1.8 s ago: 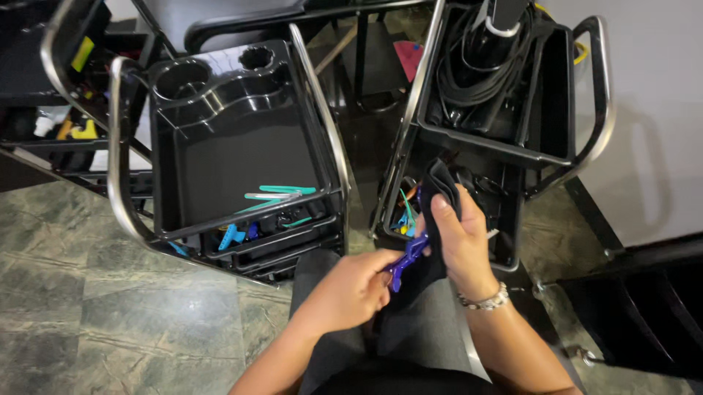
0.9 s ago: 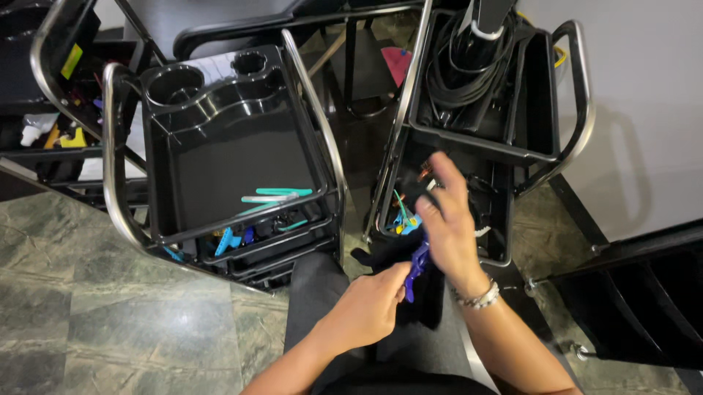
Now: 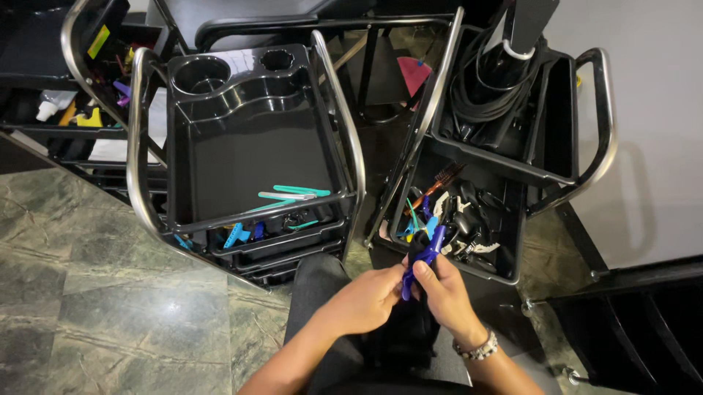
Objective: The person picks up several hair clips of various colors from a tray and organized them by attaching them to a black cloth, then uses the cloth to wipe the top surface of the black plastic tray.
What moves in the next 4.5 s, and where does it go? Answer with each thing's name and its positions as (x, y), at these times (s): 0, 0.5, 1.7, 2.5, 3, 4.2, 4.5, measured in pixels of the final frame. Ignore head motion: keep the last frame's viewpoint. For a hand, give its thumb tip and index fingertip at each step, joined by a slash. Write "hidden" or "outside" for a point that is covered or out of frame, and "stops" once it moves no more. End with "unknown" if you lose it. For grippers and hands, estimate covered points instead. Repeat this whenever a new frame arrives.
purple hair clip: (423, 261) (430, 263) (405, 252) (416, 254) (424, 246) (417, 257) (440, 271)
black cloth: (404, 307) (425, 302) (403, 295) (406, 294) (422, 301) (421, 300) (429, 304)
left hand: (401, 298)/(407, 294) (419, 296)/(411, 303) (373, 246)/(400, 285) (385, 246)/(394, 281) (408, 266)/(401, 282) (412, 276)/(407, 286) (431, 289)/(422, 293)
right hand: (417, 270)/(407, 270) (429, 271)/(442, 282) (420, 258)/(427, 237) (441, 247)/(423, 251) (429, 251)/(435, 257) (423, 251)/(421, 248) (440, 253)/(442, 266)

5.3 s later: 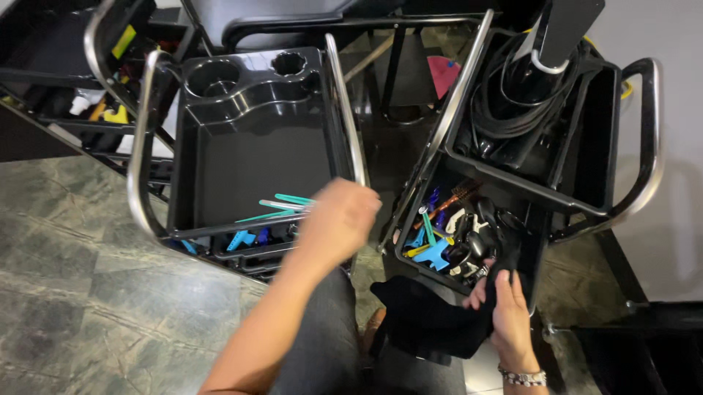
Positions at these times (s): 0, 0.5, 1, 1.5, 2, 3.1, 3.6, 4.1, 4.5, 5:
black cloth: (445, 316) (431, 307) (411, 301) (424, 318) (413, 325) (418, 327) (435, 308) (445, 315) (426, 312) (417, 319)
teal hair clip: (294, 199) (316, 195) (372, 259) (408, 283) (438, 285) (436, 304) (435, 302) (421, 286) (408, 287) (428, 279)
left hand: (373, 207)/(375, 206) (296, 199)/(302, 208) (383, 267)/(382, 211) (390, 283)/(404, 266) (408, 309)/(411, 313) (413, 316)/(409, 328) (410, 321)/(401, 329) (404, 311)/(389, 318) (406, 303)/(396, 296) (411, 307)/(411, 321)
right hand: (505, 277)/(487, 268) (453, 291)/(466, 291) (434, 264)/(435, 256) (442, 282)/(435, 291) (418, 291)/(411, 297) (421, 303)/(447, 270) (454, 280)/(462, 273) (497, 277)/(494, 276) (436, 277)/(444, 265) (402, 305)/(407, 290)

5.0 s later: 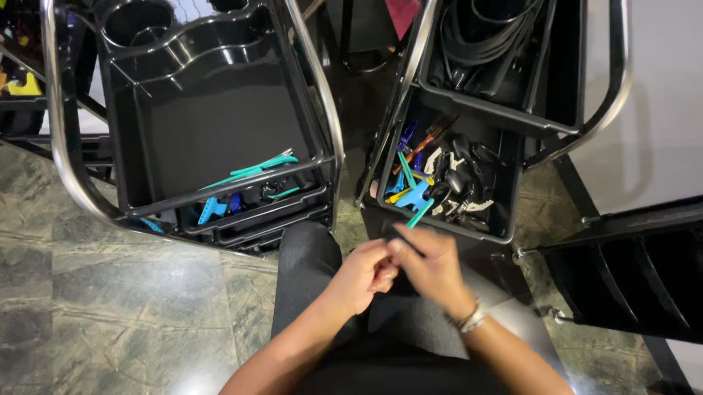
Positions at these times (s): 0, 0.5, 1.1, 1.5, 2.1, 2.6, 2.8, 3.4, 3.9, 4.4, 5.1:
black cloth: (404, 263) (406, 271) (425, 262) (406, 261) (398, 263) (396, 262) (368, 271) (417, 229) (401, 252) (404, 260) (407, 281)
teal hair clip: (415, 219) (428, 234) (408, 192) stops
teal hair clip: (264, 165) (264, 165) (264, 165) (275, 157) (249, 112) (329, 153) (346, 167) (403, 215) (392, 220) (423, 214) (396, 257)
teal hair clip: (232, 179) (232, 179) (232, 179) (255, 194) (295, 220) (335, 246) (365, 260) (376, 300) (365, 292) (371, 300) (351, 303)
left hand: (397, 253)/(398, 266) (407, 259)/(404, 276) (418, 204)/(394, 168) (271, 157)/(259, 163) (239, 142)/(245, 144) (324, 162)/(353, 157) (351, 178)/(367, 169) (405, 242)/(409, 218) (391, 235)/(401, 236) (406, 239)/(406, 247) (388, 262)/(385, 260)
right hand: (388, 252)/(391, 236) (403, 246)/(397, 242) (484, 227)/(486, 228) (452, 227)/(450, 227) (424, 231)/(424, 239) (430, 215)/(420, 211) (375, 246)/(369, 246) (419, 197)/(416, 183) (393, 234)/(392, 218) (406, 227)/(399, 212) (401, 275)/(414, 264)

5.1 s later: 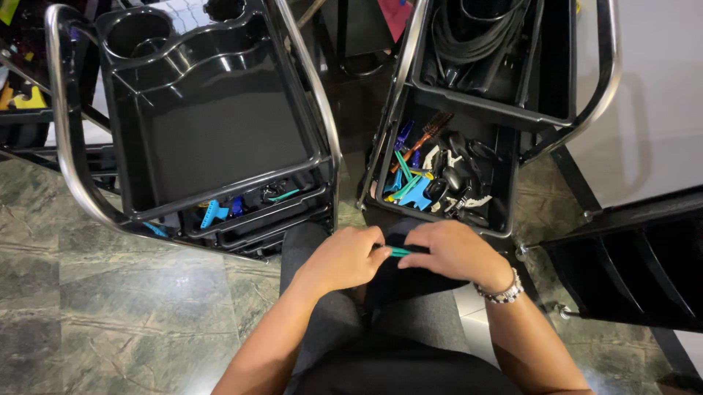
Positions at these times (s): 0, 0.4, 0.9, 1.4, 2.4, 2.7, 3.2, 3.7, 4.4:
black cloth: (406, 274) (419, 253) (402, 263) (432, 258) (420, 251) (412, 271) (417, 276) (487, 250) (474, 202)
teal hair clip: (395, 252) (397, 220) (403, 217) (417, 181) (425, 162) (425, 162) (425, 162) (425, 162) hidden
teal hair clip: (351, 297) (341, 299) (359, 301) (376, 252) (411, 231) (425, 223) (441, 222) (440, 179) hidden
black plastic trolley drawer: (446, 168) (446, 168) (446, 168) (446, 168) (446, 168) (446, 168) (446, 168) (452, 175) (456, 123)
left hand: (387, 256)/(384, 255) (380, 241)/(380, 265) (387, 238)/(390, 263) (427, 199)/(407, 209) (395, 254)/(408, 256) (402, 247)/(411, 255) (424, 245)/(417, 250) (434, 224)/(440, 184) (463, 165)/(485, 149)
right hand: (400, 268)/(413, 257) (457, 200)/(450, 183) (395, 236)/(391, 221) (478, 215)/(474, 212) (433, 212)/(433, 214) (415, 223)/(416, 210) (427, 225)/(424, 238) (574, 179)/(581, 185) (520, 113)/(530, 119)

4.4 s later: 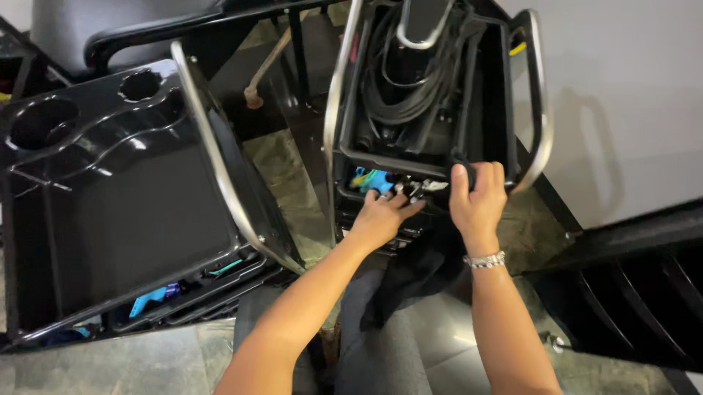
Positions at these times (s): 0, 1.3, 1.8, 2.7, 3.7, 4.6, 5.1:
black cloth: (423, 263) hidden hidden (250, 157) (230, 202) (142, 184) (163, 176)
black plastic trolley drawer: (401, 176) (361, 184) stops

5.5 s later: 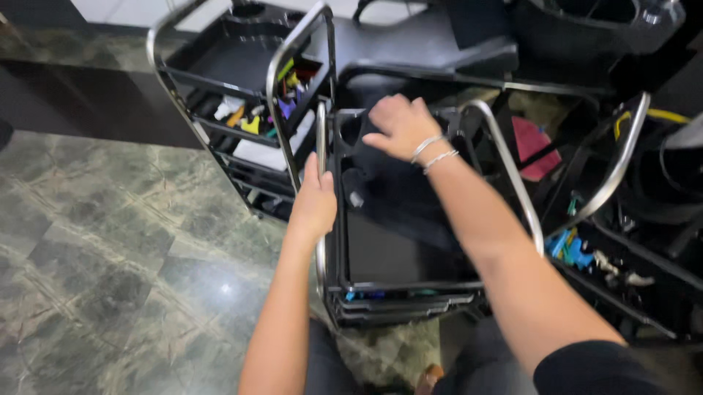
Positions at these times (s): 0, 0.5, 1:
black cloth: (406, 192) (460, 244) (522, 252)
left hand: (327, 174)/(316, 158) (342, 176)/(325, 156) (349, 189)/(331, 161)
right hand: (357, 142)/(376, 114) (495, 234)/(494, 217) (535, 244)/(562, 202)

